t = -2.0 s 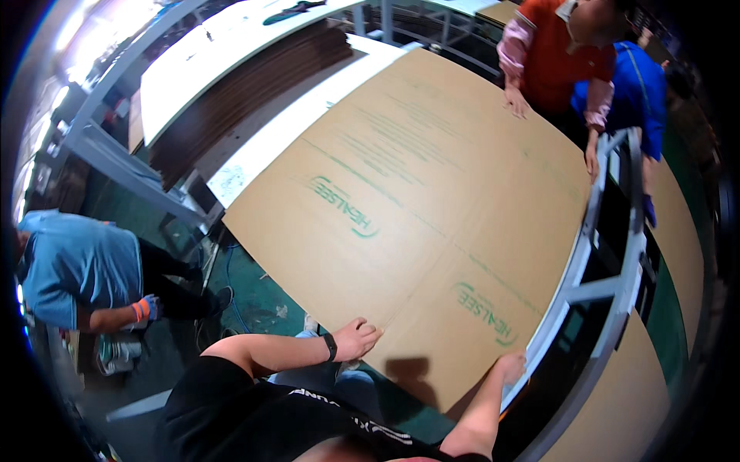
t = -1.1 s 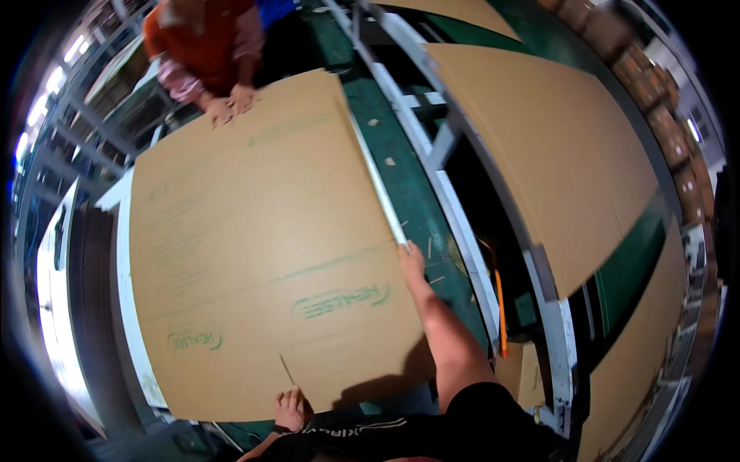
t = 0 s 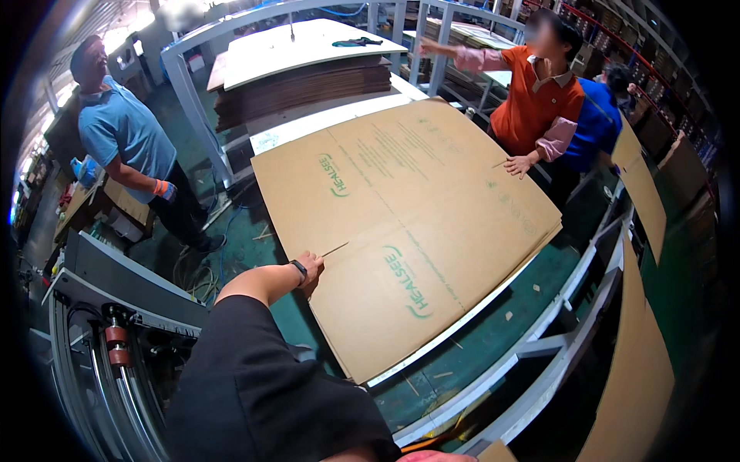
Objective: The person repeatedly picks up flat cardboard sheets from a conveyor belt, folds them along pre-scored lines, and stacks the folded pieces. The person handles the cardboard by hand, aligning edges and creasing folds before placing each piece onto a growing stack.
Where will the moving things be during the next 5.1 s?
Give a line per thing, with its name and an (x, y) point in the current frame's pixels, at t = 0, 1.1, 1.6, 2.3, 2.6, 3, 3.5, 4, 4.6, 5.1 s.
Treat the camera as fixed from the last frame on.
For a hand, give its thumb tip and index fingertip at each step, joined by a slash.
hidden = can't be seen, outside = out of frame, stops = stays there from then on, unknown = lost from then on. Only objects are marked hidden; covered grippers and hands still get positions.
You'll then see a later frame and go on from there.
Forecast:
printed brown cardboard sheet: (634, 375) (514, 362) (423, 234) (353, 177) (350, 178) (374, 203) (324, 170) (333, 179) (330, 177) (338, 188)
left hand: (302, 276)/(308, 272) (408, 380)/(411, 378) (297, 220)/(305, 222) (283, 263)/(294, 262) (285, 248)/(287, 243) (284, 246)/(290, 243) (287, 246)/(294, 241) (284, 245)/(291, 240) (281, 244)/(298, 232) (282, 240)/(293, 231)
right hand: (520, 426)/(526, 417) (416, 399)/(425, 395) (394, 398)/(407, 399) (285, 282)/(289, 279) (380, 399)/(386, 408) (414, 421)/(423, 424) (313, 283)/(324, 255) (304, 267)/(308, 247) (277, 238)/(284, 227) (285, 241)/(288, 236)

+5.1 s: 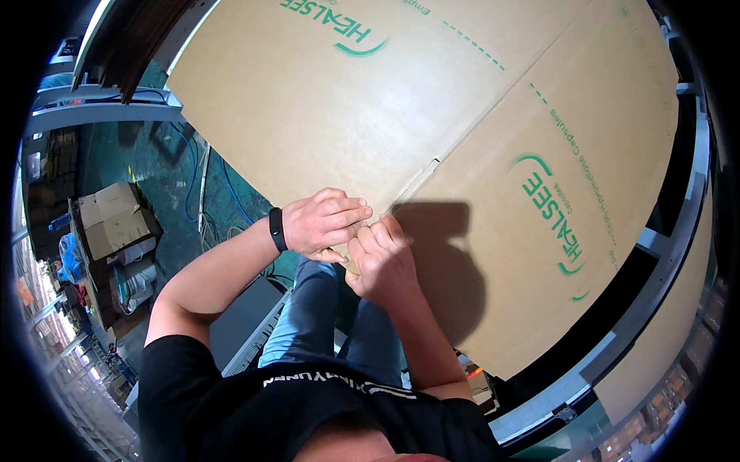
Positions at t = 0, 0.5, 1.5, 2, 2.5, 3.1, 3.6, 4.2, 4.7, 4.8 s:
printed brown cardboard sheet: (445, 127) (458, 101) (461, 69) (460, 73) (487, 60) (495, 62) (465, 100) (469, 91) (461, 92) (461, 93)
left hand: (348, 261)/(358, 226) (343, 262)/(365, 229) (353, 259)/(371, 243) (353, 262)/(378, 235) (349, 256)/(377, 229) (347, 258)/(378, 229) (350, 258)/(381, 231) (348, 245)/(376, 218) (352, 253)/(378, 222) (351, 255)/(379, 226)
right hand: (356, 259)/(357, 250) (354, 264)/(358, 258) (354, 271)/(364, 241) (358, 268)/(378, 225) (364, 272)/(384, 228) (385, 260)/(405, 226) (475, 285)/(513, 275) (501, 313)/(529, 317) (498, 311)/(523, 312) (446, 274)/(461, 263)

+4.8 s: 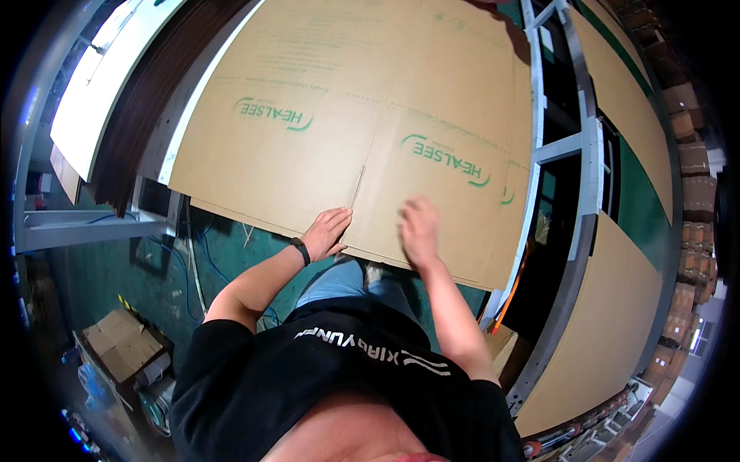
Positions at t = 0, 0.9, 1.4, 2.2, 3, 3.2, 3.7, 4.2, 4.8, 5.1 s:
printed brown cardboard sheet: (358, 121) (387, 116) (457, 141) (457, 141) (457, 141) (457, 141) (457, 141) (457, 141) (457, 141) hidden
printed brown cardboard sheet: (601, 323) (601, 323) (601, 323) (587, 317) (650, 306) (619, 279) (601, 247) (588, 238) (455, 143) (405, 126)
left hand: (342, 247)/(351, 216) (337, 252)/(345, 231) (323, 239)/(336, 215) (347, 226)/(334, 212) (551, 301)/(545, 285) (559, 307)/(556, 305) (591, 268)/(588, 263) (579, 253)/(575, 249) (214, 181)/(214, 150) (243, 214)/(242, 200)
right hand: (404, 224)/(407, 211) (345, 213)/(349, 211) (512, 304)/(515, 302) (492, 426)/(488, 424) unknown

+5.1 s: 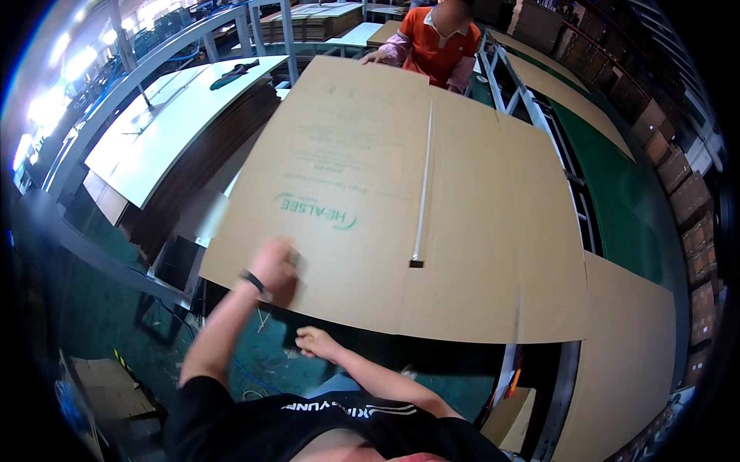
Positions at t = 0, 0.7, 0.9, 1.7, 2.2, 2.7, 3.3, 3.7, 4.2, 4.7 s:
printed brown cardboard sheet: (405, 208) (414, 207) (419, 214) (386, 220) (373, 232) (374, 223) (386, 220) (387, 230) (380, 241) (374, 231)
left hand: (283, 268)/(282, 257) (358, 301)/(362, 296) (354, 302)/(356, 298) (365, 304)/(365, 300) (365, 305)/(369, 301) (367, 304)/(367, 296) (368, 306)/(360, 279) (370, 308)/(356, 276) (373, 309)/(362, 278) (368, 312)/(368, 282)
right hand: (297, 337)/(296, 336) (541, 347)/(532, 345) (548, 328)/(544, 327) (508, 282)/(524, 255) (386, 297)/(381, 285) (383, 305)/(372, 284) (377, 306)/(369, 286) (370, 304)/(367, 295) stops

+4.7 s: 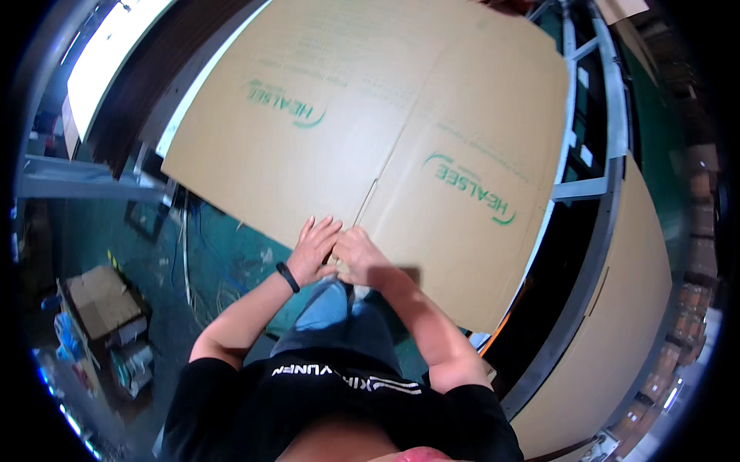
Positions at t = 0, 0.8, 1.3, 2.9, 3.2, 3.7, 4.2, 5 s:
printed brown cardboard sheet: (376, 150) (415, 131) (405, 87) (405, 87) (405, 87) (405, 87) (405, 87) hidden
printed brown cardboard sheet: (601, 335) (601, 335) (587, 381) (630, 302) (628, 265) (645, 256) (617, 247) (429, 151)
left hand: (334, 271)/(341, 235) (320, 253)/(339, 234) (306, 215)/(311, 194) (563, 308)/(560, 302) (598, 274)/(597, 265) (631, 286)/(629, 278) (574, 303)/(571, 284) (318, 263)/(323, 228)
right hand: (340, 274)/(338, 261) (410, 265)/(427, 248) (471, 450)/(472, 455) (605, 374)/(606, 389) (598, 319)/(585, 322) (636, 311)/(630, 315) (577, 334)/(579, 322) (366, 327)/(360, 318)

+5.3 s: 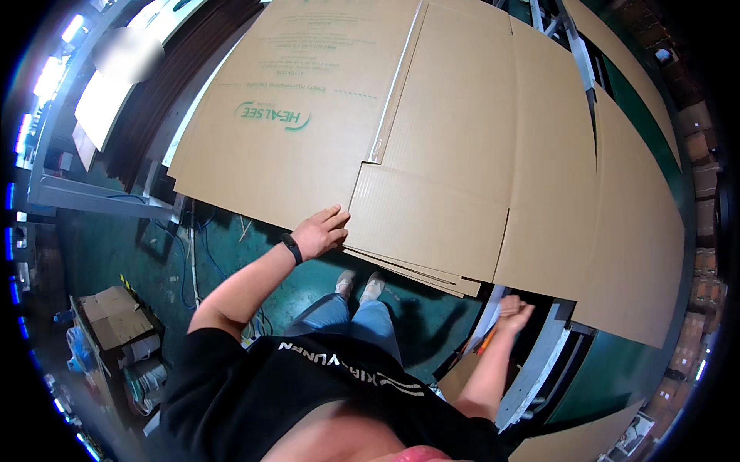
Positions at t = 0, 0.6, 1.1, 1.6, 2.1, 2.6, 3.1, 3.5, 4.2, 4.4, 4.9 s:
printed brown cardboard sheet: (387, 133) (402, 147) (341, 147) (344, 134) (344, 141) (346, 144) (339, 133) (317, 110) (354, 105) (367, 100) (367, 100)
printed brown cardboard sheet: hidden hidden hidden hidden hidden hidden hidden (581, 397) (581, 397) (581, 397) (599, 359)
left hand: (329, 248)/(341, 231) (330, 237)/(336, 228) (337, 241)/(339, 229) (338, 240)/(331, 223) (335, 239)/(341, 214) (333, 237)/(345, 214) (315, 238)/(327, 212) (253, 217)/(267, 192) (256, 206)/(268, 182) (257, 200)/(264, 182) (265, 197)/(260, 181)
right hand: (524, 295)/(513, 296) (557, 292)/(576, 282) (377, 241)/(370, 222) (341, 242)/(336, 222) (354, 249)/(349, 233) (492, 234)/(497, 234) (481, 241)/(487, 240) (404, 240)/(417, 239) (426, 220)/(445, 219) (458, 266)/(471, 263) (502, 435)/(499, 442)

